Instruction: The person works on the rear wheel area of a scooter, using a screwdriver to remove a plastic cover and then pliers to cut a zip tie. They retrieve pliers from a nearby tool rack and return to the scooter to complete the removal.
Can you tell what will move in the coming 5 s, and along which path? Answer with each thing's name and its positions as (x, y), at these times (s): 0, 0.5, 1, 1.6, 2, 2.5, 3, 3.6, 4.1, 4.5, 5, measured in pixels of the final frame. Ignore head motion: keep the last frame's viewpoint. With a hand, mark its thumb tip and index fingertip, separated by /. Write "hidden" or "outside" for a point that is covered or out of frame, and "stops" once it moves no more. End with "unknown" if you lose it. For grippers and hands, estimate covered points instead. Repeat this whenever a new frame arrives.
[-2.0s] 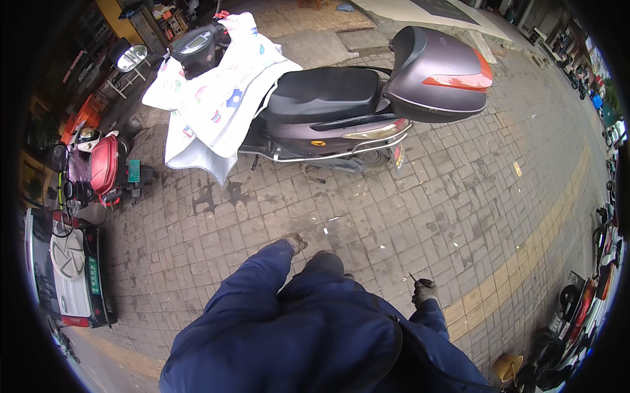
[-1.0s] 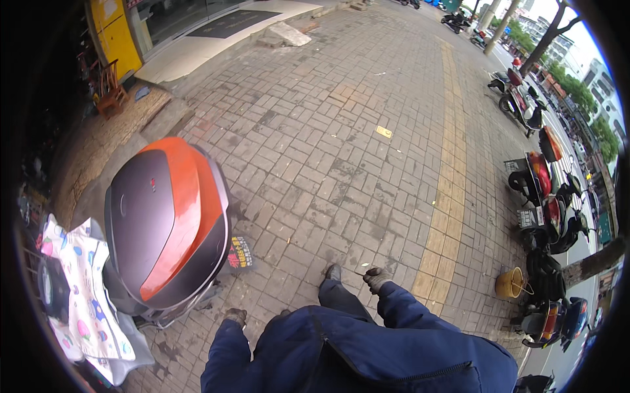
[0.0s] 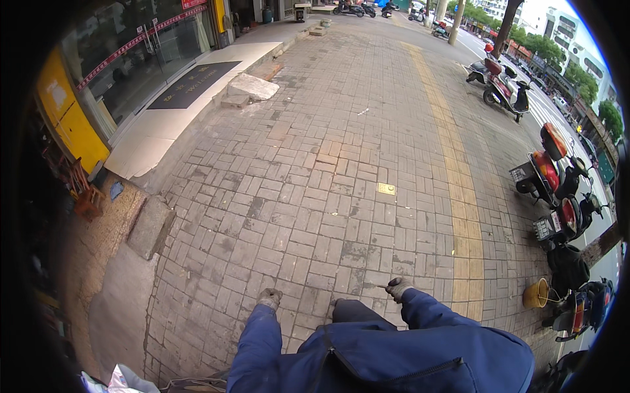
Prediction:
small dark screwdriver: (386, 287) (277, 206) (204, 209) (118, 211) (111, 213) (84, 233) (59, 268) (56, 263) (52, 272) (51, 266) (51, 258)
left hand: (277, 296)/(276, 296) (232, 324)/(232, 326) (167, 299)/(171, 305) (129, 282)/(134, 288) (104, 280)/(110, 286) (89, 295)/(94, 300) (70, 296)/(75, 300) (67, 312)/(71, 315) (67, 319)/(71, 321) (62, 320)/(64, 320) (55, 312)/(54, 312)
right hand: (384, 288)/(386, 286) (280, 207)/(281, 205) (204, 206)/(205, 203) (118, 211)/(118, 210) (110, 212)/(111, 211) (84, 232)/(84, 232) (59, 267)/(59, 266) (55, 263)/(55, 263) (52, 273)/(52, 273) (49, 276)/(48, 276) (51, 258)/(51, 259)

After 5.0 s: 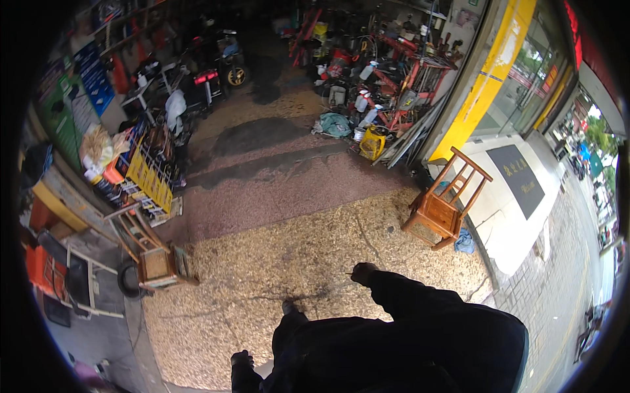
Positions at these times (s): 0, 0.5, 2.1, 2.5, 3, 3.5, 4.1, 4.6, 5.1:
small dark screwdriver: (352, 274) (368, 259) hidden hidden hidden hidden hidden hidden hidden
left hand: (245, 352)/(246, 355) (240, 247)/(241, 249) (306, 113)/(305, 115) (322, 101)/(321, 100) (328, 98)/(326, 96) (332, 95)/(331, 95) (339, 88)/(337, 88) (339, 97)/(335, 98) (340, 96)/(339, 94)
right hand: (357, 279)/(358, 280) (365, 261)/(369, 264) (411, 50)/(412, 45) (409, 32)/(409, 32) (405, 40)/(406, 40) (402, 40)/(403, 41) (404, 55)/(407, 56) (384, 87)/(386, 90) (381, 85)/(384, 88)

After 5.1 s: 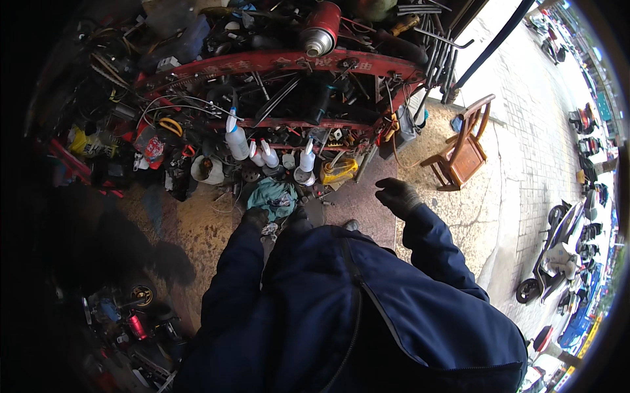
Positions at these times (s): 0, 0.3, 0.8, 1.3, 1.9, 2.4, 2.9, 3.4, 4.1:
scissors with yellow and orange handles: (175, 134) (175, 134) (175, 134) (170, 128) (310, 202) (522, 261) (545, 255) (570, 227) (580, 190)
left hand: (264, 212)/(261, 215) (262, 206)/(260, 209) (236, 172)/(230, 164) (207, 92)/(199, 84) (355, 115)/(345, 104) (489, 224)/(484, 213) (538, 239)/(536, 240) (557, 214)/(553, 217) (569, 197)/(566, 195)
right hand: (376, 195)/(376, 187) (367, 199)/(369, 192) (356, 199)/(357, 191) (353, 212)/(359, 205) (385, 228)/(386, 221) (456, 237)/(461, 228) (517, 255)/(518, 259) (551, 229)/(552, 231) (572, 193)/(570, 194)

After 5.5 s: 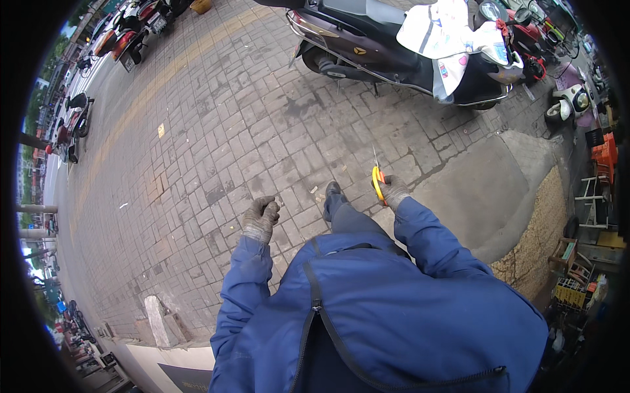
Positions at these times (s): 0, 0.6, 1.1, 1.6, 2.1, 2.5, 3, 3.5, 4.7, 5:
scissors with yellow and orange handles: (378, 179) (338, 102) (320, 84) (331, 91) (331, 86) stops
left hand: (272, 203)/(271, 199) (279, 96)/(280, 97) (304, 69)/(303, 68) (340, 72)/(343, 69) (340, 71)/(346, 68) (339, 73)/(344, 71) stops
right hand: (373, 181)/(378, 183) (334, 104)/(340, 102) (317, 83)/(323, 87) (332, 92)/(332, 92) (333, 88)/(331, 87) stops

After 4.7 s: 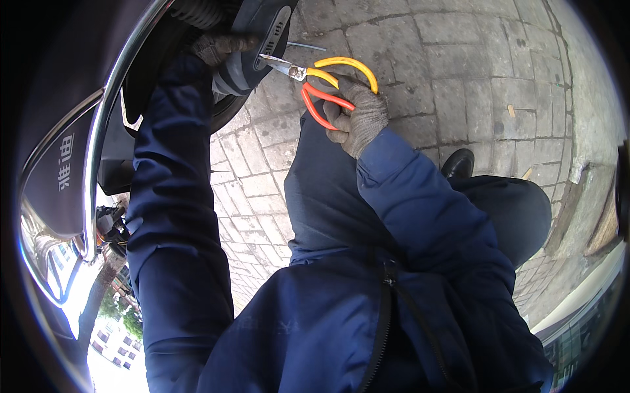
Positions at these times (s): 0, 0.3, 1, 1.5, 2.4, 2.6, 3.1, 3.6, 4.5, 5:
scissors with yellow and orange handles: (321, 82) (319, 75) (313, 69) (281, 36) (314, 81) (318, 83) (324, 70) (322, 74) (299, 113) (334, 96)
left hand: (254, 45)/(255, 29) (256, 44)/(258, 27) (257, 36)/(257, 20) (253, 27)/(249, 23) (247, 56)/(242, 36) (243, 57)/(239, 33) (240, 56)/(239, 32) (240, 56)/(241, 33) (238, 60)/(223, 50) (324, 82)/(327, 84)
right hand: (343, 80)/(336, 87) (337, 71)/(332, 81) (316, 52)/(314, 62) (289, 44)/(286, 30) (344, 112)/(313, 83) (350, 111)/(321, 89) (360, 91)/(330, 75) (349, 99)/(332, 85) (308, 113)/(311, 98) (349, 91)/(350, 75)

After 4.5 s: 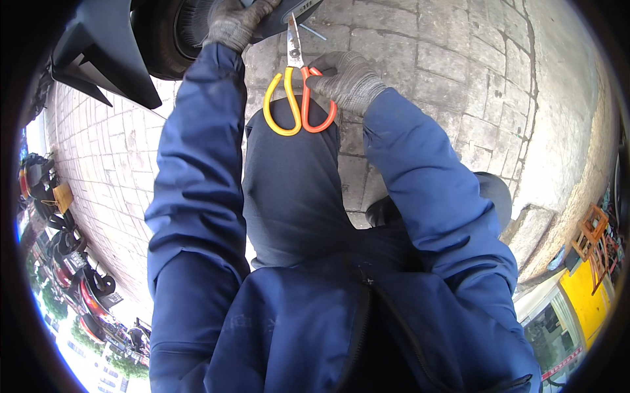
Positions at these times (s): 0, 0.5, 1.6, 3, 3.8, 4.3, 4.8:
scissors with yellow and orange handles: (297, 83) (340, 78) (318, 71) (350, 60) (346, 58) (371, 37) (349, 43)
left hand: (268, 3)/outside (340, 61)/(338, 65) (291, 31)/(292, 33) (271, 16)/(257, 21) outside (263, 3)/outside outside
right hand: (310, 85)/(314, 73) (358, 79)/(360, 66) (344, 78)/(336, 74) (375, 53)/(361, 53) (369, 58)/(364, 51) (384, 65)/(377, 26) (384, 80)/(351, 52)

